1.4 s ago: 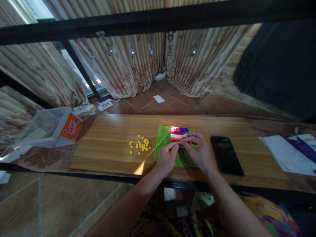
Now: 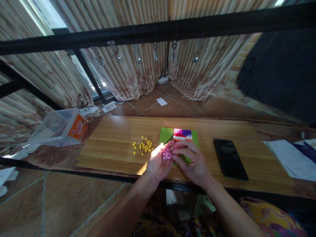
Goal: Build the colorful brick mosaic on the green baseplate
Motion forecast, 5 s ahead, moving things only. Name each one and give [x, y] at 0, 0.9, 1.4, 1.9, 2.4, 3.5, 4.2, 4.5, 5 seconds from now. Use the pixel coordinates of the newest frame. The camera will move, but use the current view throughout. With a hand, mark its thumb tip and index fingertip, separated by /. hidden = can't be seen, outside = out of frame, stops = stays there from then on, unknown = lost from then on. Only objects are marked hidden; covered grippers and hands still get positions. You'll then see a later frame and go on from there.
handful of small pink bricks: [167, 154] [171, 159] [172, 158] hidden hidden [170, 161] hidden hidden hidden
left hand: [164, 144]/[173, 142] [169, 148]/[177, 148] [175, 146]/[179, 146] [179, 146]/[183, 144] [179, 146]/[183, 144] [170, 144]/[172, 153] [172, 148]/[176, 149] [175, 147]/[179, 147] [179, 148]/[183, 146]
right hand: [175, 157]/[173, 154] [182, 149]/[177, 146] [184, 142]/[179, 142] [185, 142]/[180, 138] [185, 140]/[184, 136] [172, 157]/[168, 158] [188, 143]/[185, 143] [185, 143]/[183, 143] [185, 143]/[182, 143]

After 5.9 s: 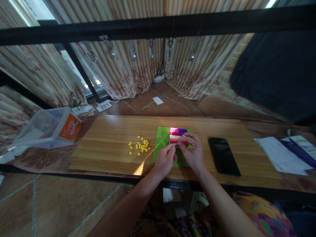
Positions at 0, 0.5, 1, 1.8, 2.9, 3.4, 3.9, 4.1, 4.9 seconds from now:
left hand: [176, 147]/[179, 145] [163, 141]/[169, 151] [167, 145]/[170, 150] [175, 149]/[178, 143] [174, 147]/[177, 143] [162, 141]/[172, 150] [166, 142]/[172, 147] [168, 146]/[169, 144] [174, 151]/[177, 143]
right hand: [180, 141]/[179, 141] [171, 153]/[167, 150] [173, 151]/[169, 150] [178, 141]/[176, 139] [180, 139]/[178, 136] [169, 156]/[162, 152] [171, 153]/[168, 151] [181, 144]/[179, 143] [179, 143]/[177, 140]

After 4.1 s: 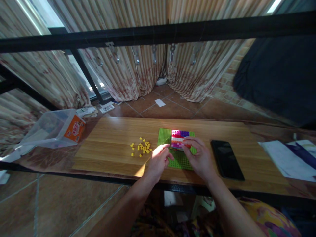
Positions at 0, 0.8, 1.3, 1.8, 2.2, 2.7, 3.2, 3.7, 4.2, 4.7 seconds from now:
left hand: [170, 149]/[171, 146] [176, 153]/[179, 145] [177, 154]/[180, 145] [174, 152]/[177, 146] [159, 149]/[167, 147] [159, 150]/[168, 149] [167, 153]/[169, 153] [173, 150]/[176, 146] [174, 150]/[179, 145] [174, 151]/[179, 144]
right hand: [183, 146]/[181, 145] [181, 145]/[179, 142] [181, 143]/[180, 141] [181, 144]/[179, 143] [170, 161]/[165, 157] [167, 162]/[162, 160] [177, 150]/[175, 149] [177, 145]/[174, 143] [180, 143]/[178, 142] [180, 148]/[176, 144]

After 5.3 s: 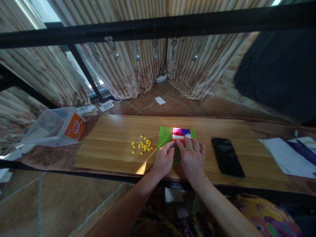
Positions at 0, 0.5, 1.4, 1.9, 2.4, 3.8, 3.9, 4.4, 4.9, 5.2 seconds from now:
small pink brick: hidden hidden hidden hidden hidden hidden hidden [174, 150] [173, 141] [174, 141]
left hand: [175, 149]/[178, 142] [160, 144]/[168, 144] [169, 149]/[172, 148] [175, 150]/[179, 143] [177, 151]/[180, 143] [160, 142]/[174, 143] [160, 142]/[173, 143] [162, 145]/[172, 145] [171, 146]/[174, 143] [172, 148]/[177, 142]
right hand: [181, 148]/[178, 141] [175, 154]/[171, 150] [182, 145]/[180, 143] [177, 144]/[174, 141] [180, 146]/[176, 144] [169, 156]/[166, 154] [169, 156]/[166, 155] [176, 150]/[174, 150] [176, 142]/[175, 141] [177, 141]/[177, 138]

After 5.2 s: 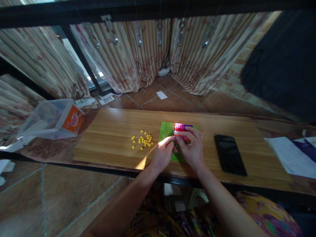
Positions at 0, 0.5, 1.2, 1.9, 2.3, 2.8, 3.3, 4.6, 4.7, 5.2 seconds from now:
small pink brick: hidden hidden hidden [169, 149] [172, 147] [179, 141] [176, 139] hidden hidden hidden
left hand: [173, 144]/[178, 138] [175, 145]/[179, 138] [158, 137]/[169, 140] [167, 144]/[169, 147] [172, 147]/[171, 151] [171, 145]/[172, 146] [172, 145]/[175, 140] [159, 139]/[167, 139] [158, 138]/[168, 139] [159, 136]/[175, 139]
right hand: [179, 137]/[178, 134] [181, 142]/[176, 138] [177, 148]/[173, 143] [172, 151]/[168, 148] [174, 150]/[171, 145] [183, 143]/[180, 141] [178, 140]/[177, 139] [180, 148]/[175, 142] [176, 150]/[172, 145] [168, 153]/[164, 151]

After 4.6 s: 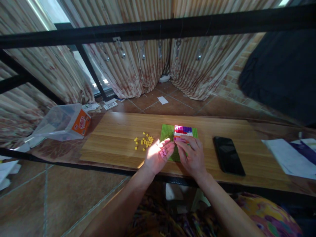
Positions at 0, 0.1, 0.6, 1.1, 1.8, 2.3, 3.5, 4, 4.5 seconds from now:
small pink brick: hidden hidden hidden [173, 147] [177, 140] [178, 140] [178, 140] [178, 140] [175, 140]
left hand: [160, 140]/[168, 140] [159, 139]/[168, 139] [160, 137]/[175, 140] [174, 147]/[172, 151] [176, 138]/[175, 139] [176, 139]/[173, 139] [174, 139]/[175, 141] [174, 139]/[176, 141] [173, 140]/[172, 144]
right hand: [179, 147]/[175, 142] [176, 150]/[172, 145] [168, 153]/[165, 151] [174, 149]/[171, 148] [181, 143]/[178, 141] [181, 143]/[178, 141] [181, 143]/[178, 142] [181, 143]/[178, 140] [177, 144]/[175, 137]

